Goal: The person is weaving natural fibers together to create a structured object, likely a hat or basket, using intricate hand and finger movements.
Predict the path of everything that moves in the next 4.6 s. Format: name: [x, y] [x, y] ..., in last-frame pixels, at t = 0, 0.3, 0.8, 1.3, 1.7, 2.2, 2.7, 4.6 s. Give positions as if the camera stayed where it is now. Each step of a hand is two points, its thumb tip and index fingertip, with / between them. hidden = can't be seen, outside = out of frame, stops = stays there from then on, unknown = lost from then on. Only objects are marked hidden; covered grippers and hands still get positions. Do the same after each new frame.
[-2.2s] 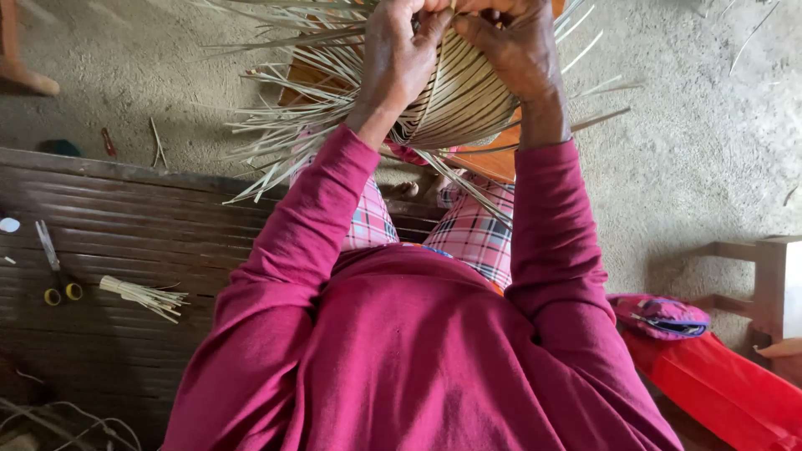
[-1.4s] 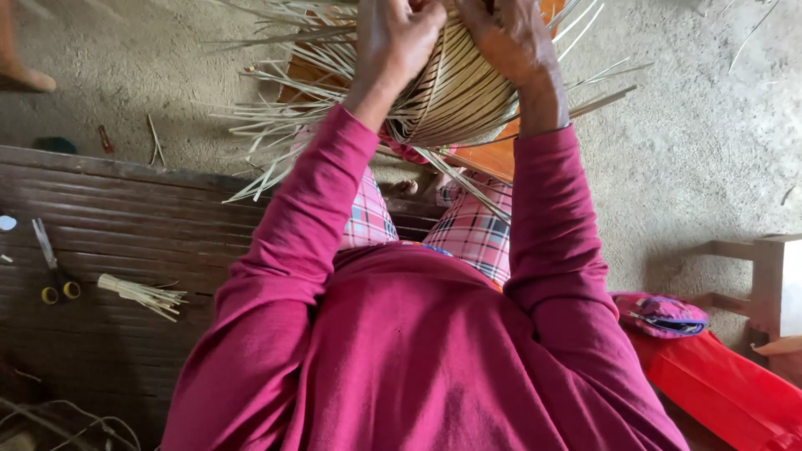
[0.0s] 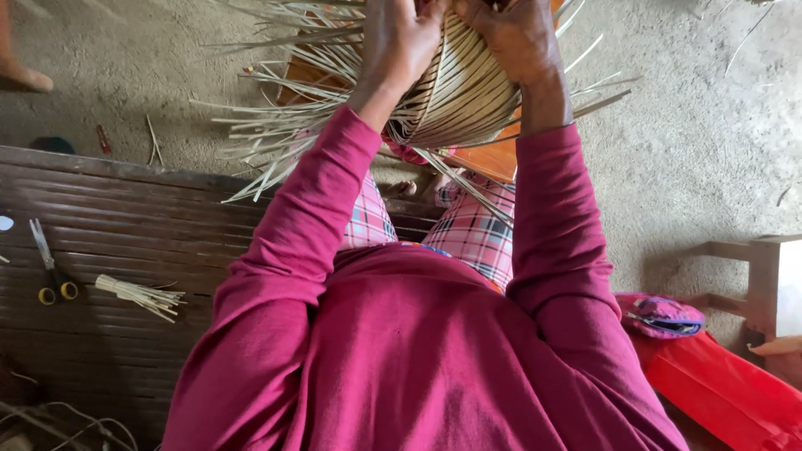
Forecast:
left hand: outside [450, 1]/[444, 1] [445, 7]/[442, 13] outside/[434, 13] outside outside/[447, 4] outside outside
right hand: [457, 6]/[468, 2] [455, 13]/[460, 1] [468, 4]/[474, 4] outside [467, 5]/outside outside outside [532, 68]/[531, 35]

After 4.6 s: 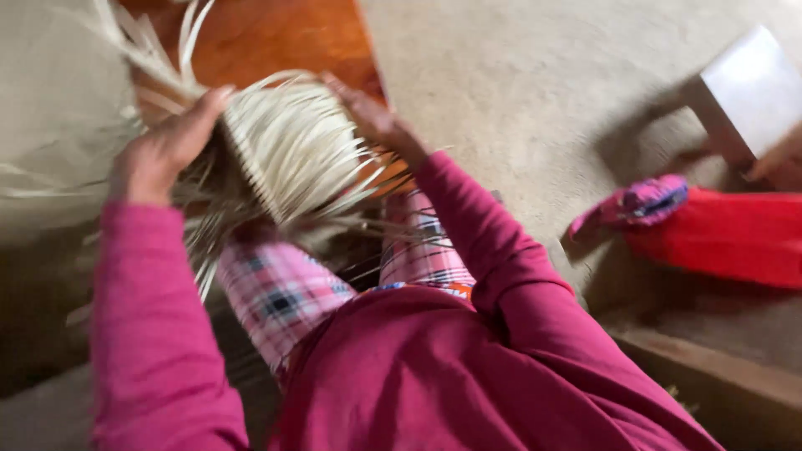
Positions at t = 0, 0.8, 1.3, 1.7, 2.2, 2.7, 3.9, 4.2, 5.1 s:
partly woven straw basket: [288, 148] [300, 105] [287, 155] [272, 158] [260, 149] [261, 150] [266, 145] [263, 150] [274, 156]
left hand: [175, 80]/[210, 77] [265, 156]/[235, 111] [281, 219]/[259, 165] [268, 210]/[244, 205] [259, 214]/[251, 210] [254, 214]/[257, 209] [256, 212]/[245, 199] [261, 205]/[259, 204] [256, 203]/[244, 200]
right hand: [345, 101]/[326, 77] [374, 47]/[363, 4] [339, 143]/[323, 104] [346, 195]/[327, 209] [263, 209]/[265, 206] [264, 218]/[266, 220] [255, 193]/[261, 195] [238, 206]/[257, 200] [291, 149]/[302, 132]

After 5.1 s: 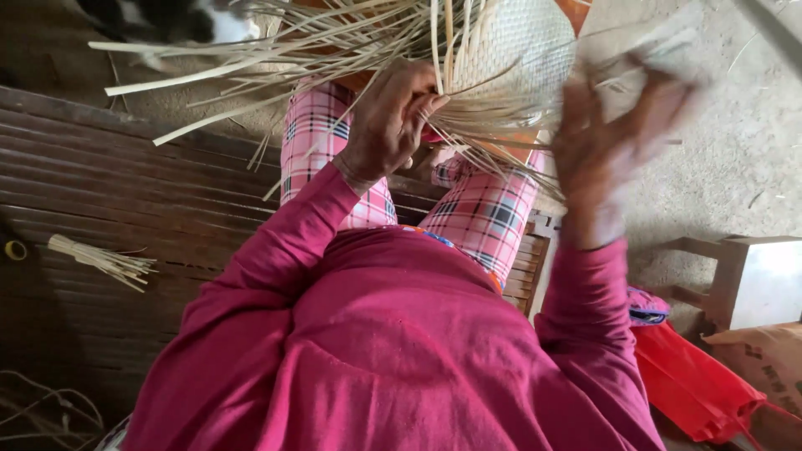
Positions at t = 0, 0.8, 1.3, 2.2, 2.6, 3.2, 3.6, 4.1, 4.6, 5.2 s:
partly woven straw basket: [501, 65] [502, 57] [506, 57] [501, 55] [506, 51] [502, 48] [507, 45] [522, 49] [504, 42] [491, 50]
left hand: [438, 96]/[436, 86] [437, 104]/[439, 98] [445, 98]/[446, 83] [450, 88]/[447, 89] [447, 93]/[453, 86] [448, 90]/[456, 83] [451, 89]/[456, 77] [467, 76]/[459, 62] [461, 82]/[462, 70] [462, 80]/[462, 69]
right hand: [548, 73]/[561, 64] [444, 82]/[462, 88] [496, 88]/[493, 93] [493, 68]/[486, 73] [452, 95]/[451, 86] [462, 76]/[463, 71] [468, 65]/[468, 49] [568, 47]/[557, 48] [474, 74]/[470, 53] [480, 58]/[493, 69]

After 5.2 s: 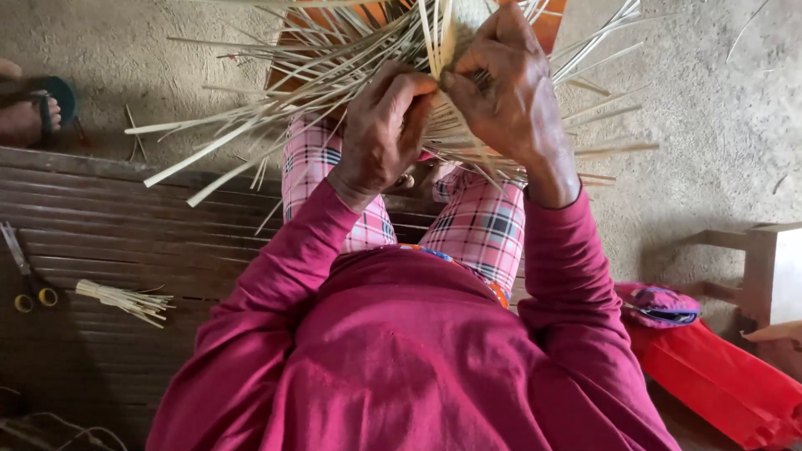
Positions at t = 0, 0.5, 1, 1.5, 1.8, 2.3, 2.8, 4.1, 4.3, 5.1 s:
partly woven straw basket: [457, 69] [461, 59] [463, 61] [461, 68] [459, 68] [461, 71] [460, 69] [443, 92] [445, 100] [449, 87]
left hand: [434, 99]/[431, 90] [425, 99]/[436, 87] [436, 96]/[433, 87] [432, 84]/[437, 78] [436, 83]/[433, 76] [443, 68]/[426, 67] [442, 77]/[440, 67] [428, 74]/[431, 52] [430, 93]/[446, 76] [435, 76]/[425, 66]
right hand: [449, 77]/[462, 86] [434, 86]/[445, 93] [451, 62]/[458, 73] [447, 73]/[448, 83] [441, 66]/[438, 64] [478, 28]/[503, 57] [454, 55]/[446, 48] [443, 84]/[434, 51] [464, 61]/[453, 52] [484, 56]/[488, 63]

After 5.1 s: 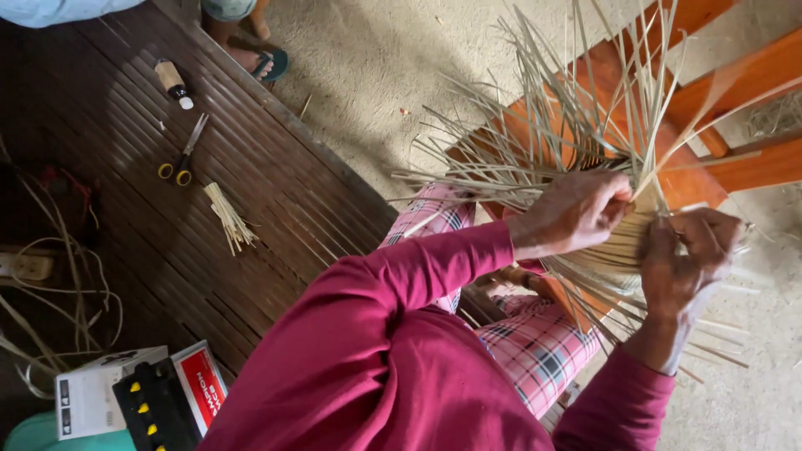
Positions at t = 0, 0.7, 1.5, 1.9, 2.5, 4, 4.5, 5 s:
partly woven straw basket: [620, 225] [618, 223] [619, 231] [639, 229] [639, 232] [651, 238] stops
left hand: [618, 211]/[619, 201] [613, 215]/[641, 198] [607, 226]/[641, 212] [625, 213]/[649, 207] [635, 217]/[652, 188] [650, 205]/[658, 203] [647, 206]/[670, 199] [654, 206]/[657, 205]
right hand: [662, 222]/[664, 229] [637, 212]/[649, 210] [647, 221]/[656, 218] [651, 224]/[667, 222] [652, 207]/[651, 207] [673, 201]/[681, 210] [660, 205]/[669, 202] [679, 199]/[684, 211]

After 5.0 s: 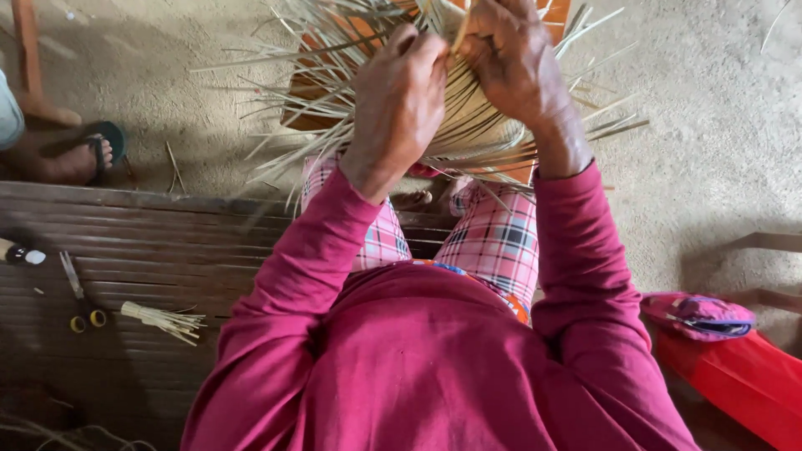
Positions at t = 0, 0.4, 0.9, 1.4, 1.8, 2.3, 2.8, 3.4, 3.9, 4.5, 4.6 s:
partly woven straw basket: [466, 94] [463, 96] [461, 100] [467, 89] [464, 93] [470, 97] [464, 98] [469, 102] [466, 87] [450, 77] [455, 78]
left hand: [444, 63]/[442, 62] [448, 58]/[434, 42] [447, 61]/[443, 47] [444, 43]/[432, 38] [447, 49]/[448, 40] [455, 38]/[453, 23] [444, 30]/[429, 43] [461, 56]/[457, 55] [437, 130]/[430, 56] [421, 131]/[415, 114] [421, 132]/[421, 121]
right hand: [459, 39]/[472, 47] [469, 39]/[467, 32] [452, 40]/[452, 35] [515, 16]/[517, 20] [453, 45]/[457, 38] [463, 27]/[465, 31] [506, 28]/[505, 29] [529, 100]/[546, 73] [527, 110]/[537, 72] [426, 123]/[432, 118] [423, 126]/[429, 116]

